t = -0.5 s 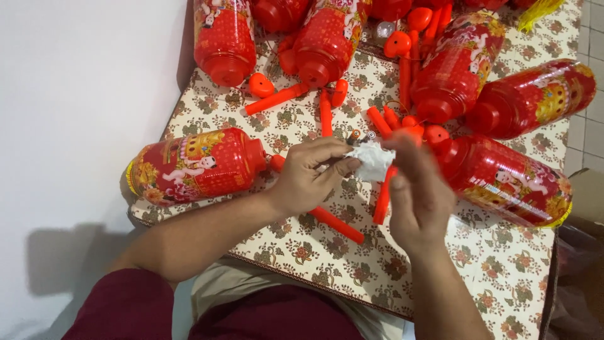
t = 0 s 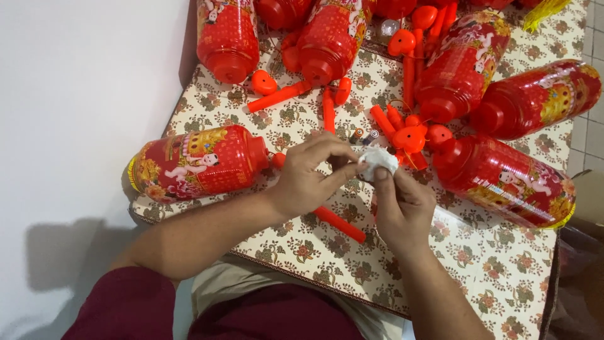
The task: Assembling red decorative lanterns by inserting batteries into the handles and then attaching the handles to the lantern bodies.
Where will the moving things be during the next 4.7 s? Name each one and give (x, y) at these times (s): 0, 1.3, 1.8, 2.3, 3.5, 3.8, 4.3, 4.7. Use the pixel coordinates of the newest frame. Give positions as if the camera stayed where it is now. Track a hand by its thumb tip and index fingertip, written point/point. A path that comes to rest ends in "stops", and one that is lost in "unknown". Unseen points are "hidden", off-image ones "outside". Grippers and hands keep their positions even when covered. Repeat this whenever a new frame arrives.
crumpled white tissue: (377, 162) (434, 148) (426, 158) (370, 162) (404, 158) (409, 160) (405, 156) (429, 152)
red plastic lantern handle: (330, 217) (330, 219) (367, 150) (382, 153) (366, 163) (368, 162) (373, 159) (381, 157)
left hand: (360, 166)/(359, 157) (315, 223)/(335, 203) (346, 180)/(357, 160) (356, 162)/(382, 144) (352, 175)/(377, 157) (355, 174)/(383, 142) (350, 181)/(375, 132) (357, 176)/(388, 137)
right hand: (379, 178)/(374, 165) (434, 155)/(433, 143) (430, 159)/(429, 153) (381, 164)/(367, 154) (415, 166)/(404, 155) (419, 166)/(406, 160) (415, 164)/(403, 161) (427, 160)/(422, 154)

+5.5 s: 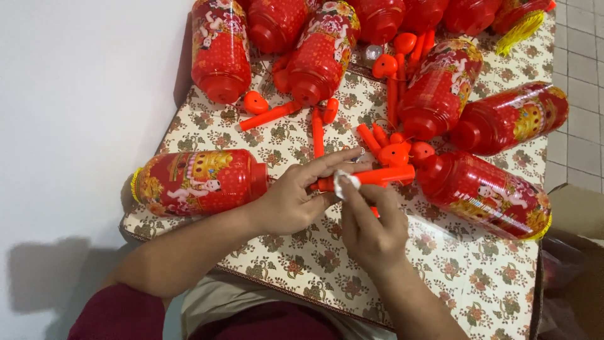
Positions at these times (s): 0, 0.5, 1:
crumpled white tissue: (344, 183) (366, 174) (390, 182)
left hand: (342, 197)/(366, 152) (339, 192)/(358, 148) (339, 193)/(365, 164)
right hand: (353, 189)/(341, 179) (383, 188)/(368, 178) (400, 185)/(387, 176)

